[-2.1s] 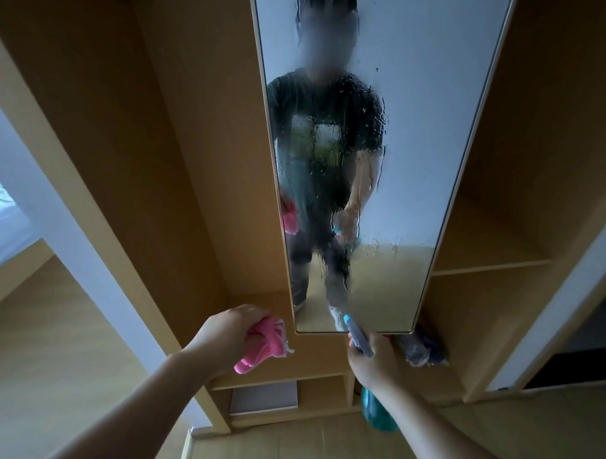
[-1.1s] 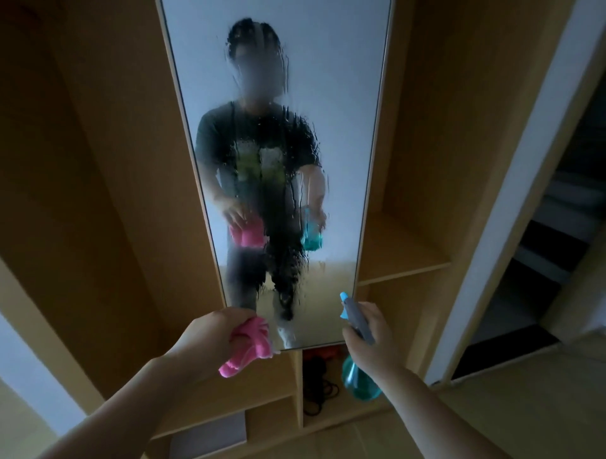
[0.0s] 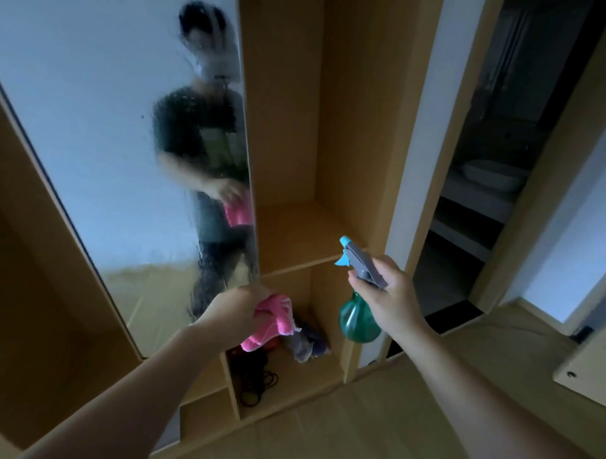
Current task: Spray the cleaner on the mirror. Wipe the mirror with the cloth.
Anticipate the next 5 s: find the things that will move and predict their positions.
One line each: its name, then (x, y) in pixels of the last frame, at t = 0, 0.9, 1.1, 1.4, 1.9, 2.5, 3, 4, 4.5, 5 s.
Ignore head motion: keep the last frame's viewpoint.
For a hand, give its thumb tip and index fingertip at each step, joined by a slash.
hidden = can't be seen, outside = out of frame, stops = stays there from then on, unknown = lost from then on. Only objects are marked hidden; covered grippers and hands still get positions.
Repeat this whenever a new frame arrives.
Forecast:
green spray bottle: (359, 295) (349, 220) (332, 215) (312, 209) (307, 215) stops
pink cloth: (270, 321) (318, 249) (312, 253) (313, 247) (312, 246) (310, 238) (317, 214) (219, 250) (207, 156) (179, 87)
left hand: (270, 314)/(278, 309) (316, 245)/(324, 245) (310, 245)/(315, 242) (311, 244)/(315, 238) (310, 245)/(315, 236) (307, 235)/(309, 229) (314, 214)/(311, 201) (205, 216)/(195, 216) (192, 142)/(206, 123) (166, 48)/(166, 39)
right hand: (351, 276)/(354, 274) (346, 204)/(345, 194) (328, 201)/(325, 195) (309, 197)/(305, 192) (303, 202)/(299, 200) (308, 199)/(306, 187) (319, 207)/(309, 197) (225, 252)/(211, 238) (225, 125)/(210, 122) outside

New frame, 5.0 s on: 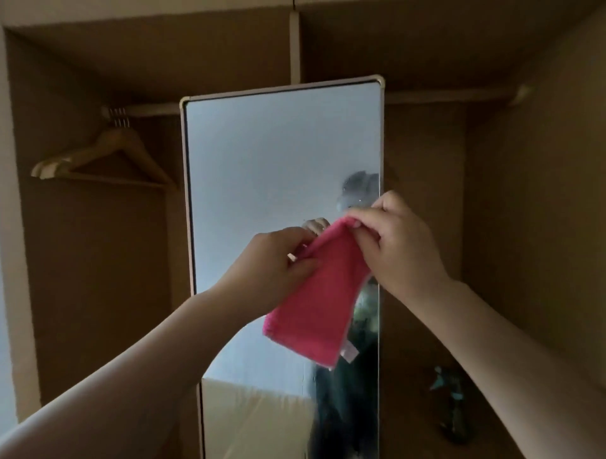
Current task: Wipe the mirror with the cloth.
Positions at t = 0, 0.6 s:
pink cloth: (320, 295) (330, 201)
left hand: (315, 261)/(316, 255) (310, 201)/(306, 188)
right hand: (352, 220)/(341, 214) (354, 139)/(351, 130)

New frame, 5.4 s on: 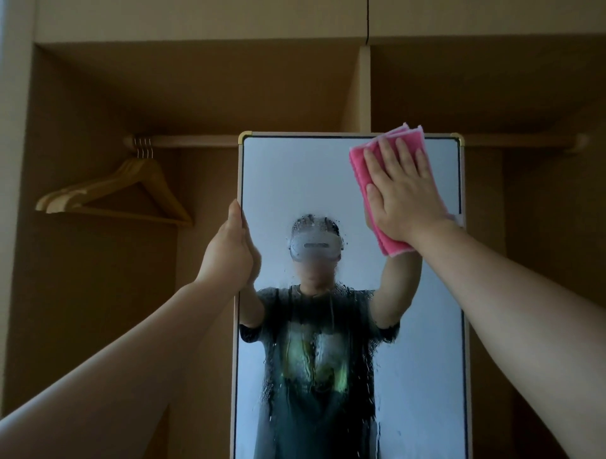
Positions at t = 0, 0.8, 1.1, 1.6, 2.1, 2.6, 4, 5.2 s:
pink cloth: (391, 189) (388, 215) (376, 264) (371, 288) (357, 250) (344, 185) (319, 287) (287, 181)
left hand: (243, 226)/(239, 201) (242, 222)/(239, 204) (242, 227)/(238, 201) (231, 259)/(246, 258) (232, 268)/(236, 233) (235, 272)/(239, 237) (232, 274)/(237, 229) (235, 277)/(238, 232)
right hand: (369, 181)/(370, 147) (361, 210)/(366, 176) (347, 260)/(351, 222) (341, 290)/(340, 250) (329, 249)/(322, 214) (316, 177)/(319, 143) (288, 287)/(285, 246) (256, 176)/(256, 140)

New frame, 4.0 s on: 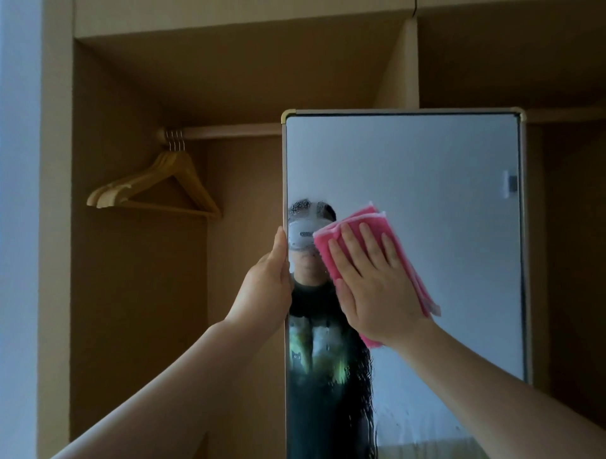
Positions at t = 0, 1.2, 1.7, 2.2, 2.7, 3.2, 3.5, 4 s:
pink cloth: (371, 274) (333, 167) (329, 180) (327, 230) (330, 268) (328, 267) (329, 269) (327, 311)
left hand: (283, 263)/(285, 218) (284, 266)/(284, 222) (284, 265)/(284, 222) (288, 261)/(299, 228) (281, 275)/(294, 233) (270, 335)/(292, 312) (271, 347)/(297, 311) (274, 354)/(289, 300)
right hand: (339, 275)/(333, 234) (302, 163)/(299, 127) (295, 182)/(295, 144) (293, 232)/(291, 191) (296, 270)/(294, 227) (300, 269)/(293, 229) (301, 271)/(295, 232) (295, 313)/(299, 269)

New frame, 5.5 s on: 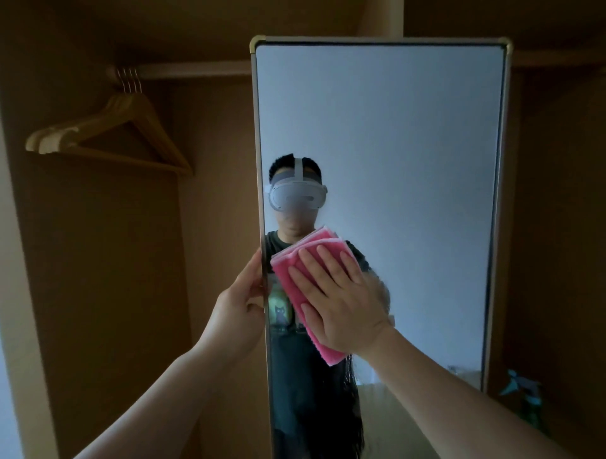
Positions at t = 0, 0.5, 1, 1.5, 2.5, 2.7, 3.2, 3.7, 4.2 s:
pink cloth: (327, 293) (364, 241) (385, 251) (402, 323) (452, 243) (454, 242) (462, 261) (455, 336) (455, 346)
left hand: (257, 301)/(265, 247) (258, 289)/(270, 245) (259, 288)/(271, 242) (261, 288)/(274, 248) (260, 290)/(273, 252) (259, 290)/(275, 249) (257, 292)/(277, 252) (252, 294)/(274, 265) (251, 341)/(262, 308)
right hand: (301, 297)/(293, 258) (340, 243)/(338, 204) (360, 247)/(365, 210) (376, 322)/(385, 282) (426, 233)/(441, 193) (426, 235)/(442, 195) (436, 252)/(452, 216) (427, 333)/(439, 293) (425, 348)/(435, 307)

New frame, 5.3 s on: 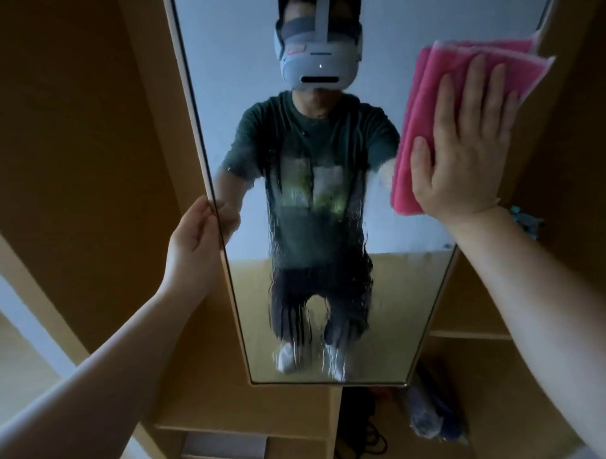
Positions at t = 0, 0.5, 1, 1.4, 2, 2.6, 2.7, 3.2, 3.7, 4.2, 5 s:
pink cloth: (461, 126) (458, 136) (442, 182) (427, 222) (411, 236) (392, 158) (392, 159) (371, 199) (346, 252) (343, 250) (320, 154)
left hand: (210, 217)/(231, 211) (208, 214)/(218, 207) (221, 246)/(218, 222) (221, 248)/(215, 224) (221, 248)/(218, 223) (218, 249)/(222, 227) (216, 248)/(220, 226) (214, 245)/(224, 231) (223, 246)/(220, 221) (221, 243)/(220, 219) (221, 236)/(224, 221)
right hand: (419, 127)/(455, 66) (420, 129)/(455, 64) (413, 178)/(442, 119) (398, 220)/(422, 172) (384, 231)/(399, 185) (361, 159)/(373, 93) (362, 162)/(373, 96) (344, 209)/(352, 153) (322, 256)/(324, 218) (321, 252)/(321, 212) (290, 163)/(287, 100)

